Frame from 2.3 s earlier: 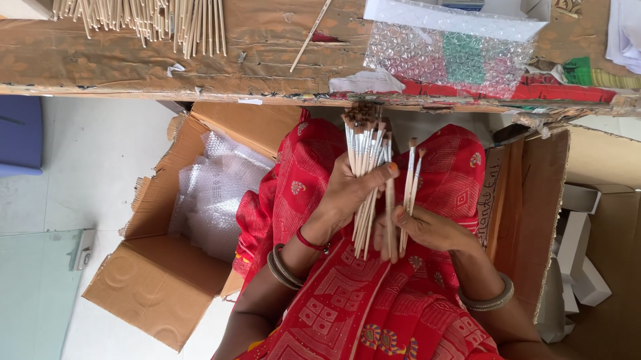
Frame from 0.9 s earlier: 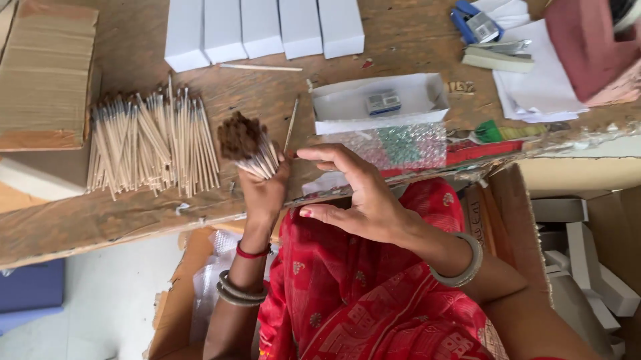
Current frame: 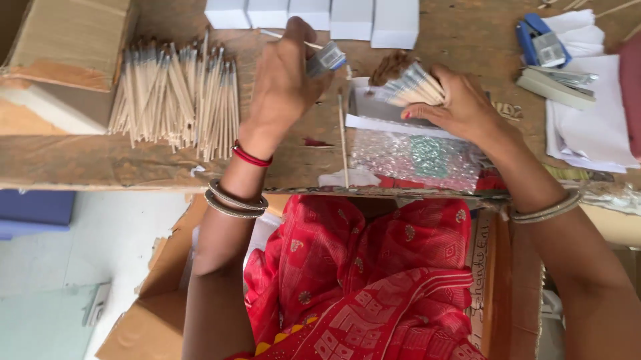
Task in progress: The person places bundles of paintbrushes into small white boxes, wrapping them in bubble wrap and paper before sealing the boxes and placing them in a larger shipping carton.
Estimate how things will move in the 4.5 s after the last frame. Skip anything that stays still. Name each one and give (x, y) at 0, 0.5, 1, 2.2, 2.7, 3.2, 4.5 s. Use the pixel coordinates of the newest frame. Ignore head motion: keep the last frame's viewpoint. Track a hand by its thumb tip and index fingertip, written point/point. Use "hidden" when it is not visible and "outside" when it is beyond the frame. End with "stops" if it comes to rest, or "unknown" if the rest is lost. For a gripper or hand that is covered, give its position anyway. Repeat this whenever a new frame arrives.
bundle of wooden paintbrushes: (413, 86) (405, 95) (396, 107) stops
bundle of wooden paintbrushes: hidden hidden hidden hidden hidden (248, 74) (386, 292)
small blue staple box: (325, 60) (379, 122) hidden hidden hidden hidden (574, 119)
single wooden paintbrush: (343, 138) (334, 126) (325, 114) (225, 124) stops
left hand: (330, 75)/(312, 42) (369, 137)/(362, 90) (341, 131)/(325, 128) (171, 75)/(148, 68) (168, 60)/(167, 62) (284, 90)/(271, 75) (410, 283)/(426, 258)
right hand: (405, 113)/(424, 94) (394, 133)/(388, 110) (506, 118)/(512, 98) (446, 274)/(412, 316) unknown

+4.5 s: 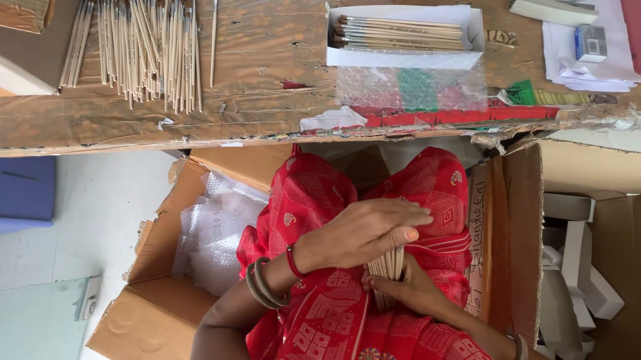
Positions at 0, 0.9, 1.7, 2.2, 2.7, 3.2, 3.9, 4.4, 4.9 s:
bundle of wooden paintbrushes: (387, 258) (395, 206) (397, 205) (405, 210) (406, 206) (403, 211) (402, 210) (477, 197) hidden
left hand: (414, 237)/(429, 216) (370, 204)/(370, 201) (361, 187)/(360, 193) (339, 179)/(350, 189) (345, 180)/(355, 189) (342, 179)/(356, 187) (372, 191)/(375, 188) (347, 173)/(354, 186) (330, 178)/(337, 190)
right hand: (373, 278)/(371, 265) (374, 226)/(378, 205) (378, 225)/(378, 211) (379, 228)/(381, 214) (381, 224)/(379, 213) (376, 226)/(376, 218) (379, 227)/(377, 216) (434, 202)/(442, 180) outside

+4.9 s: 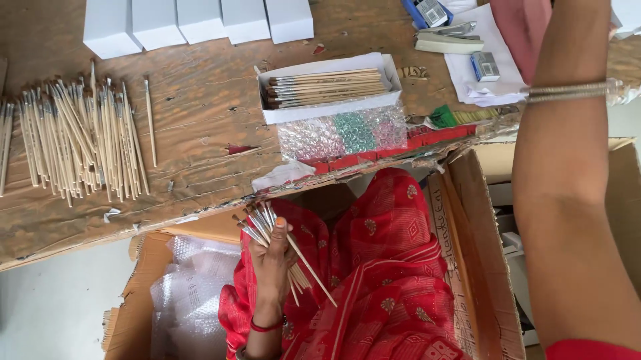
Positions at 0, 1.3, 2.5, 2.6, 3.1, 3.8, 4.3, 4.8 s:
bundle of wooden paintbrushes: hidden (333, 235) (340, 233) (329, 235) (326, 235) (320, 240) stops
left hand: (279, 223)/(290, 233) (279, 221)/(288, 228) (290, 216)/(297, 226) (304, 216)/(306, 226) (314, 219)/(305, 221) (309, 218)/(302, 215) (305, 219)/(298, 212) (314, 224)/(310, 213)
right hand: (520, 15)/(546, 11) (322, 252)/(321, 249) (328, 251)/(325, 249) (328, 252)/(324, 250) (330, 249)/(324, 245) (329, 252)/(327, 253) (329, 250)/(324, 249) (330, 251)/(324, 248)

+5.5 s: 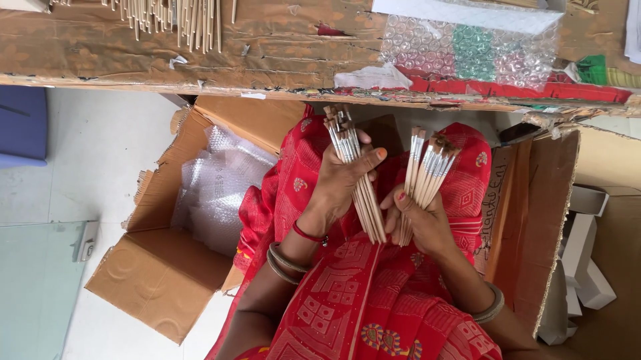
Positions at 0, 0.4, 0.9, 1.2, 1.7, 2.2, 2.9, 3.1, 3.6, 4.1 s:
bundle of wooden paintbrushes: (361, 178) (380, 184) (367, 225) (374, 189) (370, 182) (373, 177) (378, 185) (369, 179) (371, 180) (382, 177)
left hand: (381, 151)/(375, 143) (393, 159)/(386, 150) (375, 222)/(368, 217) (387, 175)/(379, 167) (389, 171)/(376, 162) (395, 177)/(382, 162) (404, 178)/(398, 166) (394, 166)/(390, 161) (397, 166)/(393, 157) (415, 171)/(412, 150)
right hand: (402, 192)/(388, 201) (393, 200)/(381, 193) (405, 240)/(395, 232) (401, 219)/(385, 221) (403, 213)/(394, 196) (401, 202)/(391, 188) (398, 210)/(381, 234) (402, 204)/(380, 216) (406, 204)/(388, 215) (411, 207)/(392, 237)

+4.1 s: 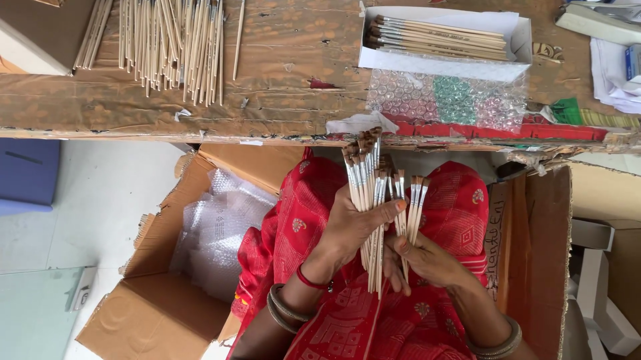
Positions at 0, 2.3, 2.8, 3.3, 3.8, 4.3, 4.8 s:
bundle of wooden paintbrushes: (375, 210) (217, 109) (351, 65) (570, 149) (564, 140) (506, 205) outside
small blue staple box: (634, 63) (634, 63) (634, 63) outside outside outside outside
white paper sheet: hidden hidden outside outside outside (446, 48) (408, 67)
left hand: (402, 204)/(399, 184) (277, 89)/(255, 76) (407, 73)/(395, 44) (594, 129)/outside (595, 129)/(622, 124) (480, 172)/(532, 162) (458, 7)/outside

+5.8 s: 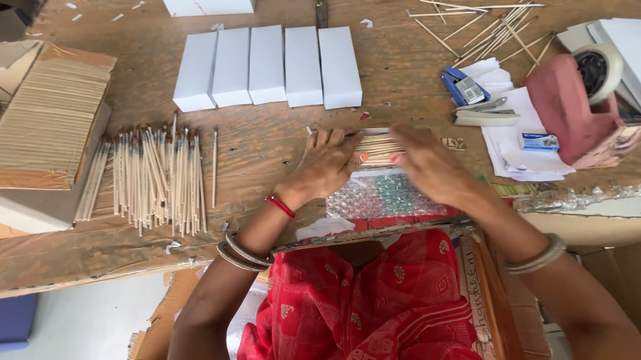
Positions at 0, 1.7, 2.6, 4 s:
bundle of wooden paintbrushes: (379, 150) (359, 177) (350, 178) hidden
open small white box: (379, 153) (365, 180) (356, 179) (356, 179)
bubble wrap sheet: (383, 195) (381, 222) stops
white paper sheet: (521, 135) (521, 135) (529, 140) (351, 167)
left hand: (357, 153)/(354, 129) (317, 184)/(321, 158) (517, 173)/(520, 153) (300, 166)/(283, 144)

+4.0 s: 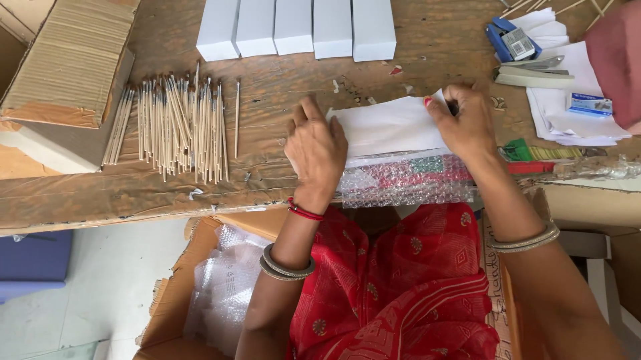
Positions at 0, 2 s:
open small white box: (387, 140) (402, 127)
white paper sheet: (385, 127) (412, 113)
left hand: (332, 122)/(317, 98) (427, 134)/(415, 115)
right hand: (429, 103)/(444, 111) (352, 142)/(329, 80)

